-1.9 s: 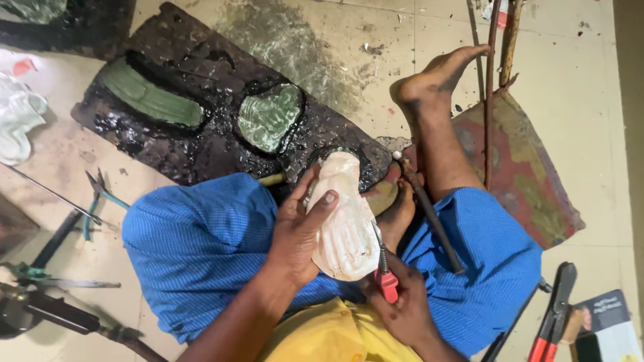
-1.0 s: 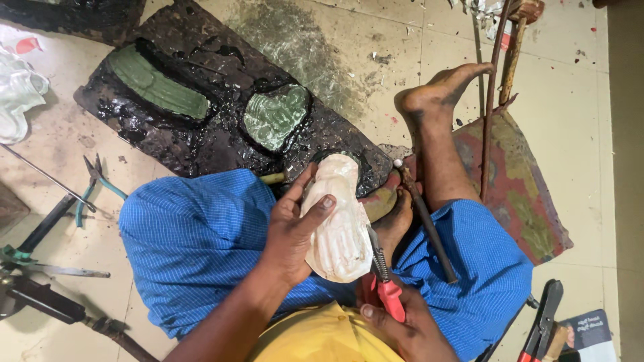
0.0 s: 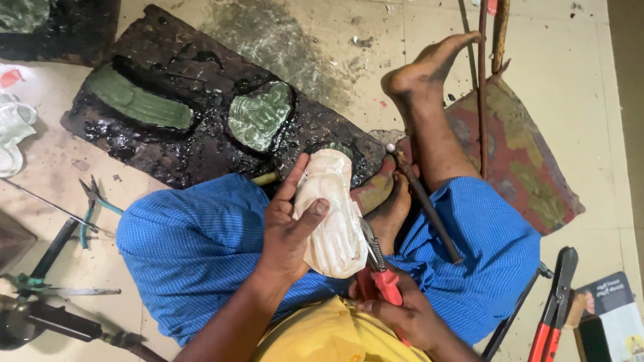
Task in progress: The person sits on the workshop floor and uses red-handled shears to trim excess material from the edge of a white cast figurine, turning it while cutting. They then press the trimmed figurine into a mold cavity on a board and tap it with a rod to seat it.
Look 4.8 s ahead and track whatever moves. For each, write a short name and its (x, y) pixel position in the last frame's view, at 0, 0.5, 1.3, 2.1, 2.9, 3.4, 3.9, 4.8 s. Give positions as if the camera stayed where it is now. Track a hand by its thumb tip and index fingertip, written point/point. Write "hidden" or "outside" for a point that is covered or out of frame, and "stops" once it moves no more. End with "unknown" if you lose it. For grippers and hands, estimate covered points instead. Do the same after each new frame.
white cast figurine: (330, 214) (341, 214) (337, 217) (350, 207) (361, 204) (358, 201) (363, 206) (299, 217)
small red-handled spring shears: (382, 276) (385, 276) (383, 271) (382, 270) (392, 262) (386, 263) (387, 269) (375, 279)
left hand: (325, 206)/(307, 159) (332, 204)/(323, 166) (332, 206)/(319, 171) (339, 195)/(332, 157) (355, 190)/(350, 156) (350, 194)/(341, 152) (351, 194)/(346, 157) (271, 201)/(291, 169)
right hand: (363, 306)/(358, 291) (373, 307)/(369, 290) (365, 293)/(361, 276) (366, 294)/(362, 273) (371, 281)/(369, 262) (371, 286)/(364, 262) (369, 286)/(365, 256) (359, 307)/(354, 263)

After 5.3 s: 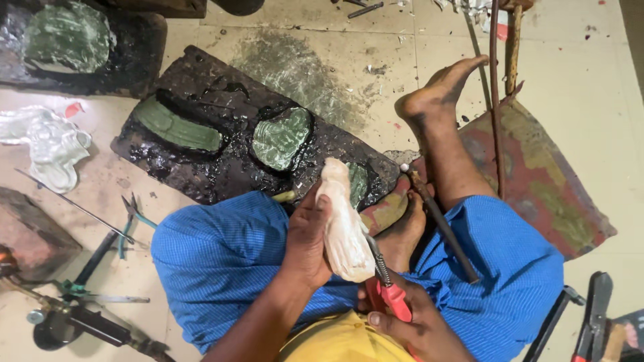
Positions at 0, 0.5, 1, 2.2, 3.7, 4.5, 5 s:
white cast figurine: (343, 221) (352, 233) (358, 232) (363, 229) (366, 219) (368, 217) (355, 210)
small red-handled spring shears: (387, 288) (393, 289) (394, 289) (405, 290) (389, 282) (397, 276) (422, 278)
left hand: (328, 201)/(333, 179) (352, 217)/(341, 185) (352, 218)/(347, 185) (358, 217)/(350, 183) (350, 206)/(369, 174) (356, 200)/(369, 177) (338, 184)/(347, 175)
right hand: (370, 321)/(365, 295) (374, 319)/(373, 303) (377, 320)/(374, 296) (386, 320)/(377, 298) (368, 312)/(369, 282) (375, 306)/(374, 263) (404, 312)/(400, 260)

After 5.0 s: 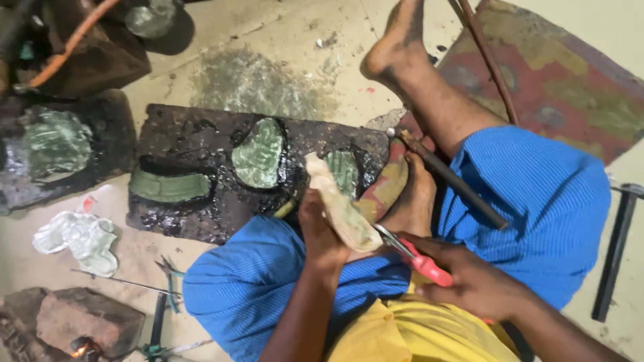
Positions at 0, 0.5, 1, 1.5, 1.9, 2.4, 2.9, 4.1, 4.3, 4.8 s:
white cast figurine: (340, 205) (260, 229) (307, 246) (403, 290) (331, 260) (322, 243) (311, 237) (302, 233) stops
small red-handled spring shears: (421, 260) (418, 257) (428, 329) (428, 329) (428, 329) (417, 285) (461, 268) (360, 307) (361, 303) (371, 298)
left hand: (309, 189)/(321, 171) (213, 218)/(255, 163) (262, 235)/(299, 189) (377, 317)/(384, 210) (323, 256)/(321, 197) (301, 221)/(299, 193) (289, 207)/(283, 178) (294, 215)/(260, 165) (295, 218)/(258, 164) (299, 218)/(252, 165)
right hand: (422, 295)/(402, 240) (412, 281)/(418, 228) (363, 303)/(358, 287) (421, 293)/(408, 288) (428, 289)/(412, 219) (449, 311)/(440, 250) (474, 290)/(463, 242) (395, 339)/(380, 309) (393, 341)/(381, 313) (391, 340)/(376, 311)

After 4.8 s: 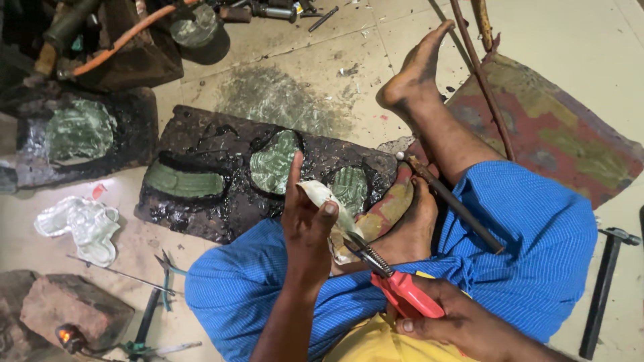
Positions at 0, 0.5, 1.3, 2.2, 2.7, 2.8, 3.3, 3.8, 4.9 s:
white cast figurine: (337, 218) (339, 219) (332, 224) (313, 212) (326, 211) (330, 209) (353, 234) (364, 234) (314, 249)
small red-handled spring shears: (392, 281) (392, 282) (392, 279) (427, 281) (481, 280) (471, 278) (481, 274) stops
left hand: (338, 202)/(297, 156) (341, 202)/(297, 158) (331, 206)/(293, 163) (297, 186)/(281, 163) (295, 185)/(301, 162) (296, 182)/(304, 158) (290, 200)/(333, 141) (335, 205)/(346, 188) (287, 224)/(295, 215)
right hand: (402, 329)/(387, 305) (404, 334)/(397, 318) (403, 327)/(396, 311) (437, 315)/(417, 286) (475, 318)/(486, 255) (451, 309)/(460, 260) (409, 235)/(382, 234) (401, 260)/(393, 252) (356, 253)/(352, 246)

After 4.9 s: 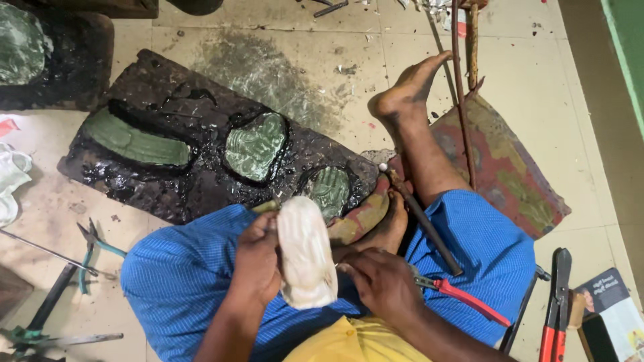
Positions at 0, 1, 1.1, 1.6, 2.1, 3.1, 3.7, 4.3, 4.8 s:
white cast figurine: (306, 253) (312, 251) (319, 257) (325, 264) (311, 242) (321, 270) (296, 272) (282, 269) (266, 285)
left hand: (279, 222)/(289, 213) (296, 217)/(303, 208) (299, 219)/(309, 211) (316, 225)/(322, 218) (281, 209)/(290, 205) (295, 255)/(293, 225) (275, 254)/(263, 233) (287, 244)/(285, 229) (232, 264)/(232, 237)
right hand: (352, 265)/(349, 257) (358, 273)/(354, 266) (363, 275)/(359, 267) (360, 276)/(365, 272) (373, 272)/(367, 261) (343, 260)/(339, 252) (423, 291)/(424, 279) (551, 307)/(554, 312) (472, 290)/(478, 270)

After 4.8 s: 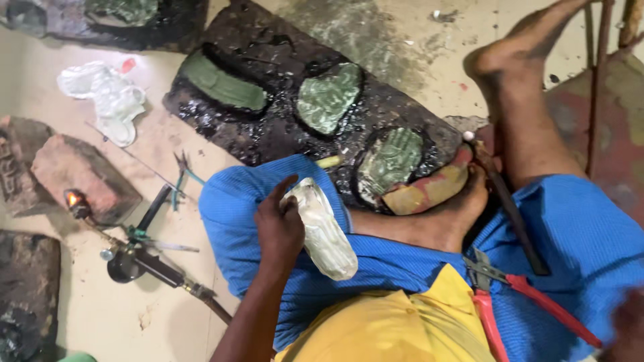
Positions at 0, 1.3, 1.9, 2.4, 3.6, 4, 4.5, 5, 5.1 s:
white cast figurine: (322, 229) (298, 230) (302, 228) stops
small black hammer: hidden (341, 209) (354, 219) (350, 222) (340, 198) (341, 213) (350, 228) stops
left hand: (293, 203)/(296, 178) (270, 204)/(277, 183) (274, 200)/(280, 185) (276, 198)/(281, 182) stops
right hand: (563, 289)/(578, 267) (360, 230)/(350, 208) (366, 241)/(359, 219) (368, 243)/(359, 223) (358, 222)/(344, 201) (360, 231)/(352, 209) (377, 253)/(363, 234) (377, 253)/(359, 235) (374, 254)/(356, 236)

